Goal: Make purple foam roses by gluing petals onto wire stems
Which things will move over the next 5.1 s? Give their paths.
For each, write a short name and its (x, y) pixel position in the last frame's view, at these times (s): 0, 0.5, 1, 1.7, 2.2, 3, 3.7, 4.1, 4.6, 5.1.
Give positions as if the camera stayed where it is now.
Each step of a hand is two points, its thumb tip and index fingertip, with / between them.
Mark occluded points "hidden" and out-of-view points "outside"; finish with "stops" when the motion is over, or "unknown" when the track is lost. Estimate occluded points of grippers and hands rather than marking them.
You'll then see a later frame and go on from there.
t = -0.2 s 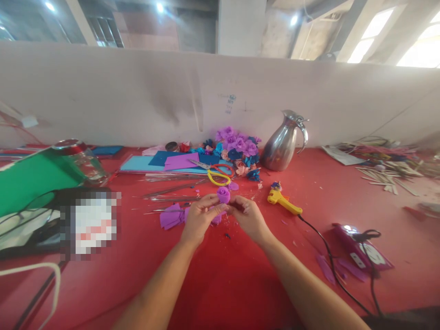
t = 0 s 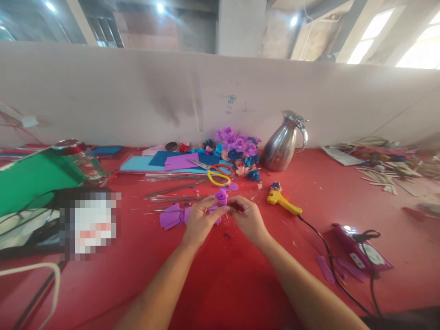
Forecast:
right hand: (225, 207)/(221, 206) (225, 209)/(222, 206) (223, 207)/(223, 208) (223, 207)/(221, 206) (224, 206)/(223, 206) (222, 207)/(222, 208) (228, 205)/(229, 203) (229, 205)/(230, 206) (226, 205)/(226, 201) (230, 209)/(233, 195)

